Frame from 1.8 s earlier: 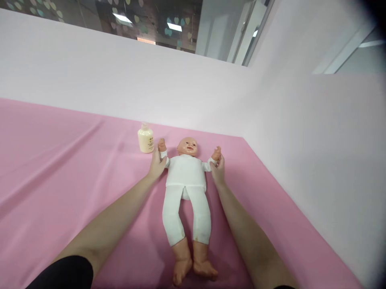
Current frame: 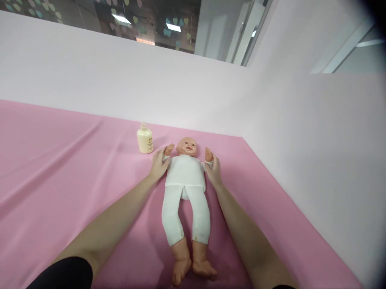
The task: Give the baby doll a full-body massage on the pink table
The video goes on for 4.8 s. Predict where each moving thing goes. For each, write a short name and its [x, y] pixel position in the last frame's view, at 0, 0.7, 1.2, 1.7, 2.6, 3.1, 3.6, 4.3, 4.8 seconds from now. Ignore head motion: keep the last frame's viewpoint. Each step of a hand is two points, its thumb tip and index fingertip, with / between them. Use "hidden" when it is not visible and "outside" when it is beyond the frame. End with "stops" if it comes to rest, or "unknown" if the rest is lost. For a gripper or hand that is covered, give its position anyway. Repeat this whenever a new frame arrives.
right hand: [207, 163]/[210, 152] [205, 164]/[207, 154] [206, 163]/[208, 154] [209, 161]/[211, 151] [218, 161]/[222, 151] [205, 168]/[200, 156] [220, 162]/[223, 151] [206, 166]/[201, 156] [219, 161]/[220, 152]

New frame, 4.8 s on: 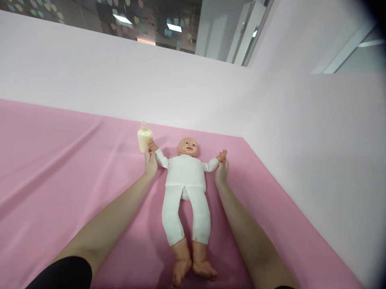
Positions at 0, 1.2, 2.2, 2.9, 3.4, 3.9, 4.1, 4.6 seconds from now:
left hand: [154, 151]/[154, 147] [159, 152]/[159, 146] [164, 154]/[162, 145] [153, 150]/[152, 149] [175, 161]/[175, 152] [160, 153]/[155, 148] [173, 163]/[175, 153] [158, 151]/[156, 150]

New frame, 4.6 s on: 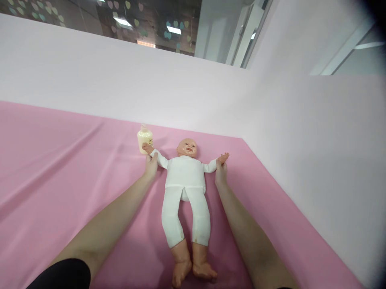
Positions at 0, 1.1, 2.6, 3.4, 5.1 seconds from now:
right hand: [218, 159]/[222, 154] [207, 163]/[208, 158] [207, 162]/[209, 161] [202, 165]/[205, 159] [205, 166]/[206, 155]

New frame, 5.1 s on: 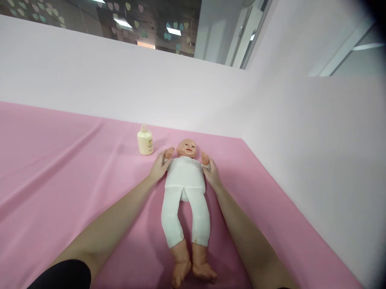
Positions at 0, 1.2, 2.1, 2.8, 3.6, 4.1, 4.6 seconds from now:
left hand: [171, 159]/[169, 152] [177, 165]/[177, 156] unknown
right hand: [204, 166]/[205, 155] [198, 169]/[198, 157] [206, 164]/[207, 155] [225, 163]/[227, 160] [222, 161]/[227, 157] [203, 165]/[206, 155] [207, 165]/[220, 153]

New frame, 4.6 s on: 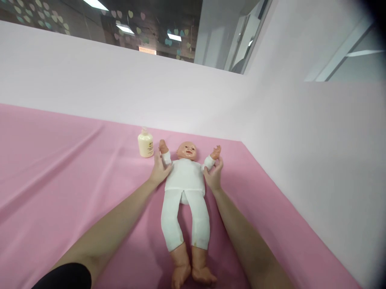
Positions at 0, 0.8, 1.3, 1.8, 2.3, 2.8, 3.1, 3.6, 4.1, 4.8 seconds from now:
left hand: [171, 164]/[161, 148] [170, 165]/[170, 155] [175, 167]/[164, 148] [175, 166]/[169, 152] [172, 164]/[166, 150] [170, 164]/[168, 156] [172, 164]/[159, 148] [172, 164]/[167, 150] [169, 166]/[168, 154] [171, 163]/[167, 150]
right hand: [206, 167]/[220, 156] [205, 167]/[206, 159] [205, 168]/[214, 157] [203, 170]/[208, 158] [205, 167]/[213, 155] [205, 168]/[206, 160] [205, 166]/[218, 156] [204, 167]/[212, 155] [204, 168]/[209, 159] [203, 167]/[212, 156]

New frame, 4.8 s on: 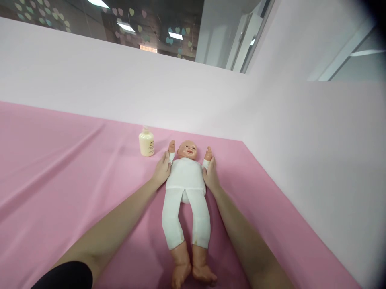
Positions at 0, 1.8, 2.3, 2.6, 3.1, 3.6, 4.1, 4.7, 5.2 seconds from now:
right hand: [204, 167]/[213, 155] [204, 168]/[217, 156] [205, 167]/[205, 157] [206, 168]/[210, 156] stops

